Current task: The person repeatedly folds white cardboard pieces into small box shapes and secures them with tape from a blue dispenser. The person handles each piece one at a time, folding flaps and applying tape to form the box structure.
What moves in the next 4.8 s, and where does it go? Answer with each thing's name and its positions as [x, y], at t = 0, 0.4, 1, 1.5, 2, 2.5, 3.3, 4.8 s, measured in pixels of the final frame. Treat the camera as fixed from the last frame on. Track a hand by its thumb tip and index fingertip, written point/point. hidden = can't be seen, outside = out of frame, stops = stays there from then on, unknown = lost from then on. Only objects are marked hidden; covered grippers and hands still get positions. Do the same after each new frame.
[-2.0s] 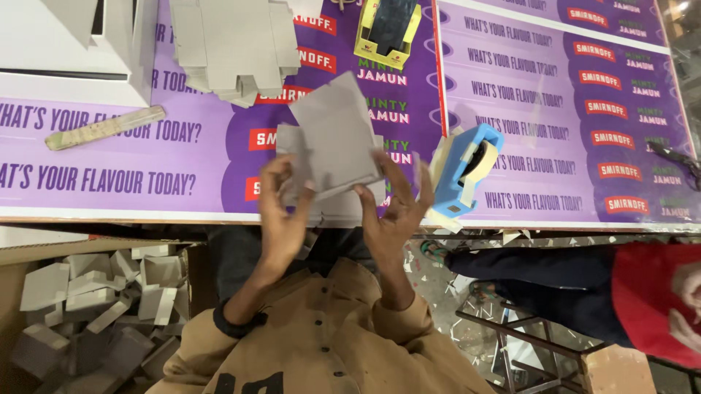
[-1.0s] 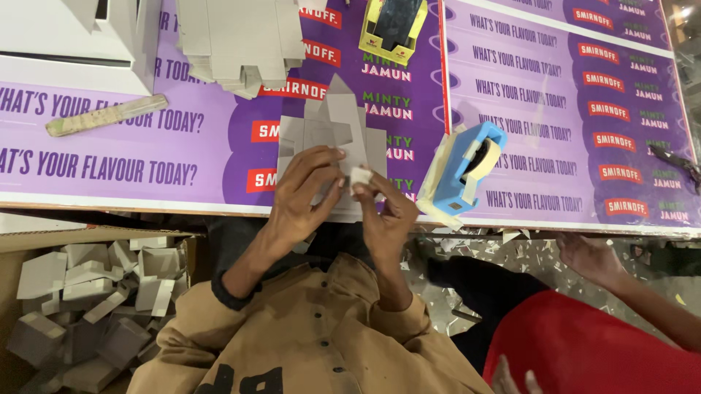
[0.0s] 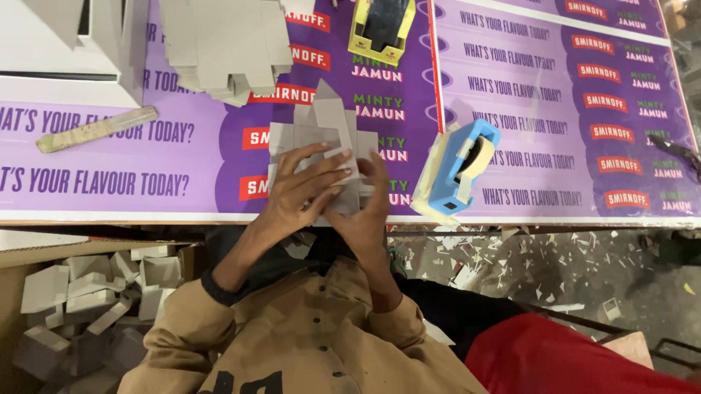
white cardboard box piece: [334, 148] [331, 202] [328, 147] [324, 143] [324, 137] stops
left hand: [341, 190]/[346, 171] [296, 183]/[318, 144] [348, 179]/[329, 129] [339, 179]/[342, 159] [340, 178]/[342, 158] [337, 174]/[341, 159] stops
right hand: [327, 195]/[372, 156] [376, 211]/[372, 177] [338, 178]/[339, 161] [346, 174]/[337, 166] [379, 191]/[391, 164] [468, 185]/[468, 183] [463, 221]/[468, 221] [403, 219]/[460, 191]

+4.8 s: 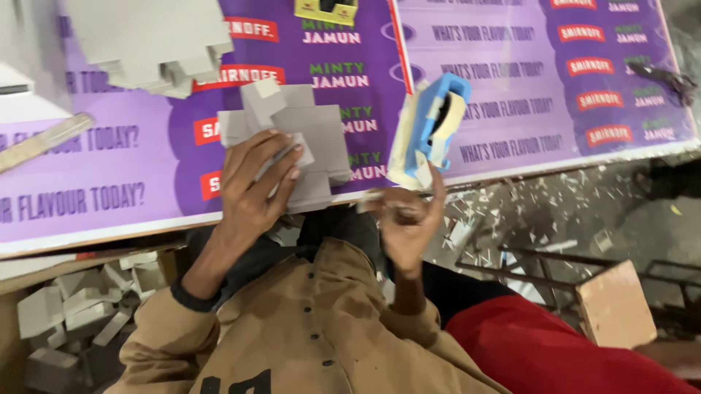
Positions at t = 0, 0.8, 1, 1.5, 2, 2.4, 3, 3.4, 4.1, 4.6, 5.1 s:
white cardboard box piece: [276, 126] [281, 134] [283, 132] [259, 147] [289, 136] [311, 133] [317, 133] [313, 132] [312, 130] [174, 224] hidden
white cardboard box piece: [312, 142] [312, 142] [312, 142] [312, 142] [312, 142] [312, 142] [312, 142] [312, 142] [312, 142] [312, 142] [285, 150]
left hand: [295, 169]/[296, 149] [299, 194]/[302, 152] [290, 178]/[298, 143] [268, 176]/[254, 160] [290, 184]/[284, 162] [312, 174]/[311, 164] [315, 171]/[311, 165] [325, 193]/[325, 158] [323, 175]/[325, 157] [259, 181]/[246, 158] [263, 176]/[243, 149]
right hand: [380, 203]/[436, 165] [308, 170]/[353, 117] [310, 168]/[353, 122] [282, 194]/[332, 126] [305, 179]/[321, 147] [326, 174]/[357, 138] [327, 171]/[363, 128] [325, 166]/[354, 124] [310, 185]/[353, 140] [236, 261]/[282, 190] [323, 157]/[356, 123]

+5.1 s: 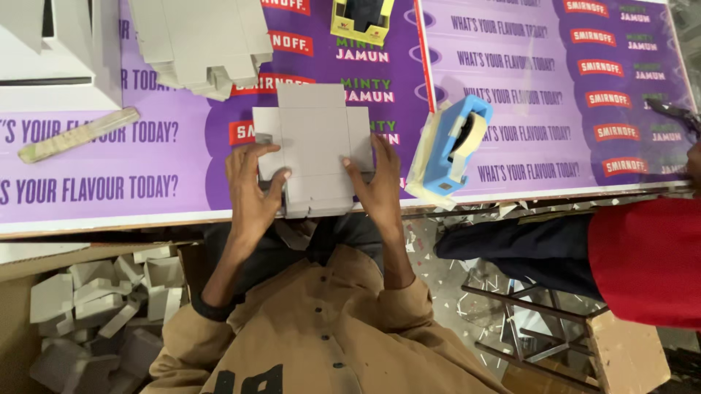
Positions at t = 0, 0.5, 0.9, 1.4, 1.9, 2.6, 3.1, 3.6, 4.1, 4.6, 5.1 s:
white cardboard box piece: [313, 148] [317, 180] [303, 167] [328, 160] [331, 127] [327, 130] [334, 124] [343, 122] [354, 119] [339, 122] [334, 124]
left hand: [288, 173]/[272, 147] [280, 169]/[298, 156] [263, 164]/[267, 143] [304, 139]/[307, 116] [338, 168]/[342, 142] [336, 170]/[338, 154] [339, 170]/[339, 156] [332, 166]/[335, 154] [332, 165]/[332, 155] [330, 163]/[331, 152] [326, 165]/[332, 152]
right hand: [345, 159]/[379, 129] [356, 184]/[341, 174] [341, 248]/[342, 204] [342, 191]/[334, 187] [354, 157]/[345, 158] [341, 169]/[351, 156] [352, 177]/[378, 150] [455, 167]/[455, 167] [457, 198]/[459, 201] [455, 169]/[503, 156] [417, 205]/[458, 176]

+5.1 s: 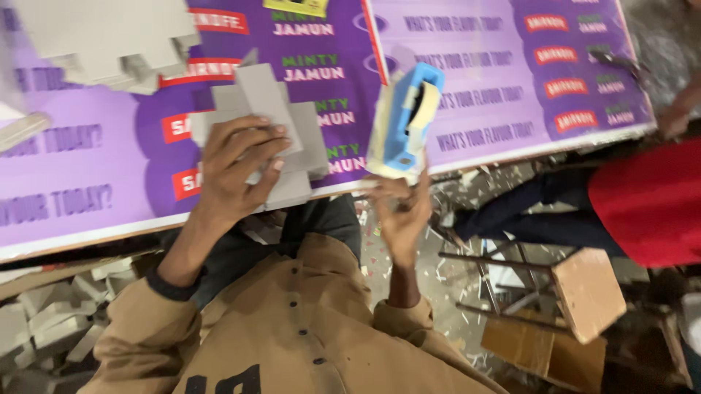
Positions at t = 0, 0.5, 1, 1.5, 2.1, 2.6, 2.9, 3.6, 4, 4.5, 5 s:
white cardboard box piece: [265, 113] [265, 120] [272, 123] [274, 121] [236, 133] [281, 117] [283, 117] [285, 117] [286, 116] [277, 124] [247, 209]
left hand: [279, 157]/[283, 142] [282, 185]/[280, 151] [276, 160]/[280, 133] [275, 158]/[263, 120] [227, 160]/[197, 134] [275, 173]/[265, 150] [286, 163]/[282, 152] [295, 176]/[291, 155] [304, 167]/[301, 137] [293, 168]/[298, 158] [252, 222]/[232, 192]
right hand: [383, 189]/[421, 155] [285, 156]/[336, 108] [291, 162]/[334, 121] [290, 163]/[326, 108] [276, 174]/[322, 115] [298, 161]/[318, 118] [300, 159]/[328, 123] [300, 157]/[329, 112] [305, 161]/[331, 117] [282, 180]/[311, 136] [305, 230]/[302, 181]

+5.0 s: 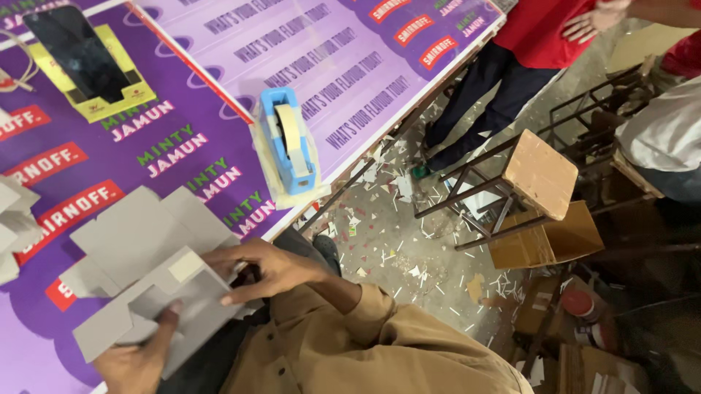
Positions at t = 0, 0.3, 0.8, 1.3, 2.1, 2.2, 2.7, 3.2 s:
white cardboard box piece: [159, 312] [109, 243] [120, 240] [117, 241] [113, 230] [113, 230] [109, 230] [119, 233]
left hand: [179, 317]/[142, 301] [146, 273]/[54, 270] [161, 266]/[145, 245] [158, 266]/[153, 252] [164, 251]/[155, 239] [164, 249]/[156, 237] [162, 249]/[154, 235] [166, 251]/[161, 242]
right hand: [223, 301]/[198, 257] [157, 296]/[144, 241] [188, 245]/[177, 238] [182, 252]/[175, 241] [306, 151]/[305, 151] [298, 152]/[298, 157] [313, 187]/[320, 191] [295, 160]/[322, 119]

